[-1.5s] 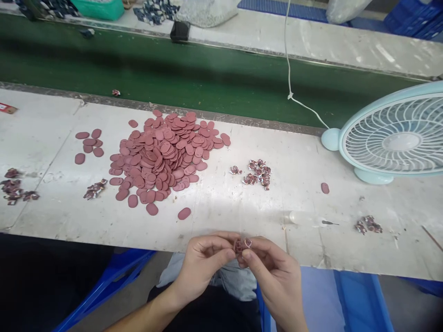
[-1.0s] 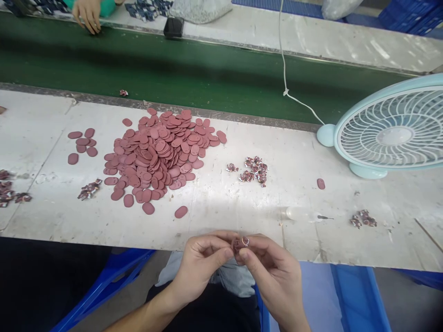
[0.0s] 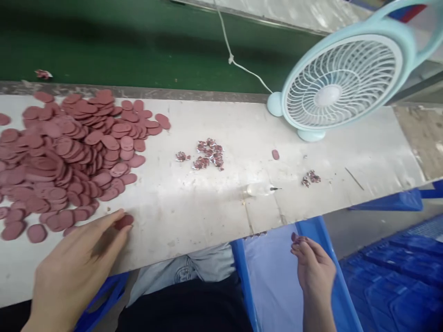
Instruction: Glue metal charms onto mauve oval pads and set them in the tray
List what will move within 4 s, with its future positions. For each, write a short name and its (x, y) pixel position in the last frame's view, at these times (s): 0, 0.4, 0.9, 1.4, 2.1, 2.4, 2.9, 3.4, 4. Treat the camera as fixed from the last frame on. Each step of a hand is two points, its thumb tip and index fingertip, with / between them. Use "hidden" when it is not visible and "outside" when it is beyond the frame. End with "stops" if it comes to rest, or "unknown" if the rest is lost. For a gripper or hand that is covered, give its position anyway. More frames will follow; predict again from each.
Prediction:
mauve oval pad with metal charm: (296, 240) (271, 232) (271, 232) hidden hidden hidden hidden hidden hidden
mauve oval pad: (124, 221) (128, 226) (134, 233) hidden hidden hidden hidden hidden hidden
small bunch of mauve oval pads: hidden hidden hidden hidden (138, 183) (156, 202) (172, 201) (151, 214) (151, 214)
metal charm: (44, 74) (44, 74) (44, 74) (44, 74) (44, 74) (44, 74) (44, 74) (165, 63) hidden
right hand: (299, 242)/(298, 239) (271, 231)/(273, 230) (270, 228)/(272, 229) (206, 252)/(199, 237) (160, 214)/(134, 210) (145, 175)/(132, 156) (151, 135)/(149, 131) (171, 80)/(178, 74) (199, 200)/(194, 194)

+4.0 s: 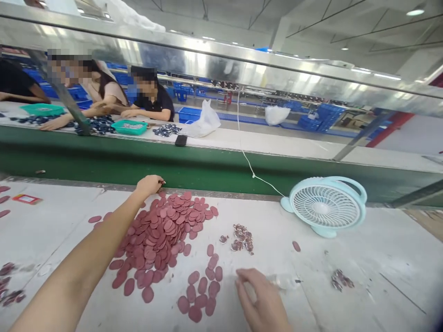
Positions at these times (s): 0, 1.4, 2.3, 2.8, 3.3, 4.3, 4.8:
clear glue bottle: (282, 281) (282, 281) (282, 281) (288, 294) (277, 327) outside (296, 293)
small bunch of metal charms: hidden (244, 247) (253, 286) stops
metal charm: (163, 183) (242, 246) hidden hidden hidden hidden hidden
mauve oval pad: hidden hidden (213, 255) (224, 299) (235, 316) (234, 318) (231, 314)
left hand: (166, 186)/(164, 182) (241, 246)/(239, 243) (212, 254)/(216, 258) (220, 300)/(223, 289) (230, 314)/(238, 304) (230, 314)/(237, 306) (227, 313)/(234, 303)
right hand: (242, 280)/(237, 274) (244, 255)/(241, 239) (299, 293)/(281, 282) (298, 288)/(275, 283) (268, 325)/(267, 306) (269, 329)/(268, 309) (304, 293)/(287, 287)

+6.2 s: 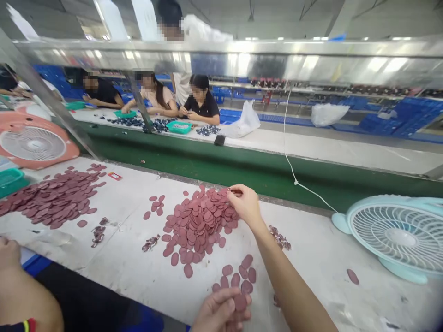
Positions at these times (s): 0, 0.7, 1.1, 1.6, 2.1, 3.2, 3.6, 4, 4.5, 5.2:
metal charm: (230, 190) outside outside (282, 328) outside outside outside outside outside outside
mauve oval pad: hidden hidden hidden hidden hidden hidden (250, 260) (247, 258) (248, 285) (247, 321)
right hand: (229, 193)/(230, 193) outside outside outside outside outside outside outside outside outside

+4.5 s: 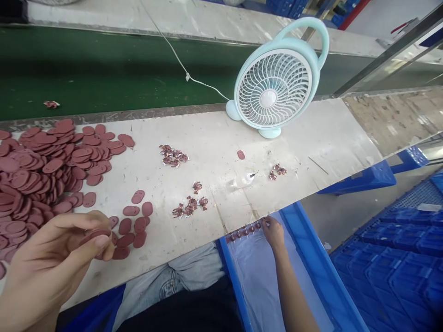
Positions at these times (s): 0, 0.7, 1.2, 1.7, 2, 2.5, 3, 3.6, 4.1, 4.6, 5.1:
clear glue bottle: (239, 181) (239, 181) (239, 181) (239, 181) (239, 181) (236, 180) (218, 238) (218, 242) (214, 246) (231, 220) (244, 189)
mauve oval pad: (264, 223) (252, 229) stops
metal charm: (266, 224) (252, 229) stops
metal charm: (51, 104) (51, 104) (39, 85) (145, 124) hidden hidden hidden hidden hidden hidden hidden
mauve oval pad: (96, 237) (112, 268) (121, 269) (130, 269) (134, 270) (150, 253) (152, 252) (150, 255) (150, 256) (148, 255) (146, 252)
left hand: (106, 234)/(94, 230) (97, 271)/(116, 248) (144, 284)/(171, 253) unknown
right hand: (261, 219)/(263, 217) (312, 231)/(306, 225) (41, 96)/(61, 97) (134, 119)/(143, 116) (163, 162)/(168, 153) (243, 175)/(236, 170) (182, 249)/(185, 228) (180, 254)/(186, 233) (178, 255)/(172, 235) (209, 230)/(198, 221) (232, 201)/(230, 190)

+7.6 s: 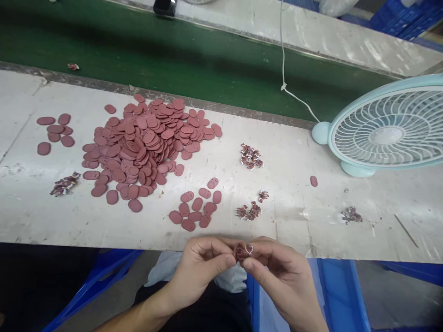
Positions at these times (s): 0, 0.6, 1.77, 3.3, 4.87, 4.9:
clear glue bottle: (310, 215) (310, 215) (310, 215) (316, 277) (330, 226) (322, 223)
mauve oval pad: (239, 252) (266, 250) (304, 260) hidden hidden hidden
metal charm: (246, 251) (280, 252) (310, 261) hidden hidden hidden
mauve oval pad: hidden hidden (203, 206) (248, 258) (241, 255) (240, 255)
left hand: (237, 258)/(236, 261) (237, 239)/(240, 229) (201, 199)/(207, 196) (245, 263)/(249, 245) (239, 261)/(244, 243) (238, 261)/(243, 242)
right hand: (245, 262)/(245, 254) (277, 256)/(278, 246) (302, 252)/(305, 252) (312, 276)/(291, 254) (341, 229)/(322, 212) (340, 223)/(322, 207)

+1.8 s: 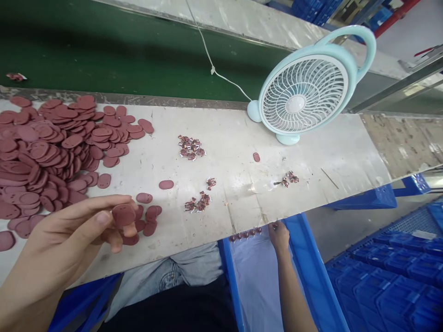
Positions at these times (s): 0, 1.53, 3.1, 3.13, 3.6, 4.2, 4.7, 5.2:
clear glue bottle: (258, 187) (249, 244) (266, 193) (264, 193) hidden hidden (255, 186) (255, 186)
mauve oval pad: (124, 215) (180, 253) (169, 253) (168, 253) (137, 252) (104, 260) (132, 250) (141, 252)
metal charm: (16, 77) (16, 77) (16, 77) (16, 77) (16, 77) (140, 60) (80, 261) (104, 259)
left hand: (115, 208)/(129, 202) (176, 259)/(183, 238) (165, 260)/(173, 238) (164, 260)/(173, 238) (128, 256)/(145, 237) (92, 268)/(114, 241) (130, 257)/(137, 236) (146, 260)/(141, 264)
right hand: (268, 221)/(271, 220) (228, 248)/(216, 233) (270, 194)/(257, 184) (272, 188)/(260, 178) (212, 147)/(210, 152) (162, 80)/(170, 82) (129, 252)/(139, 237) (142, 254)/(141, 244)

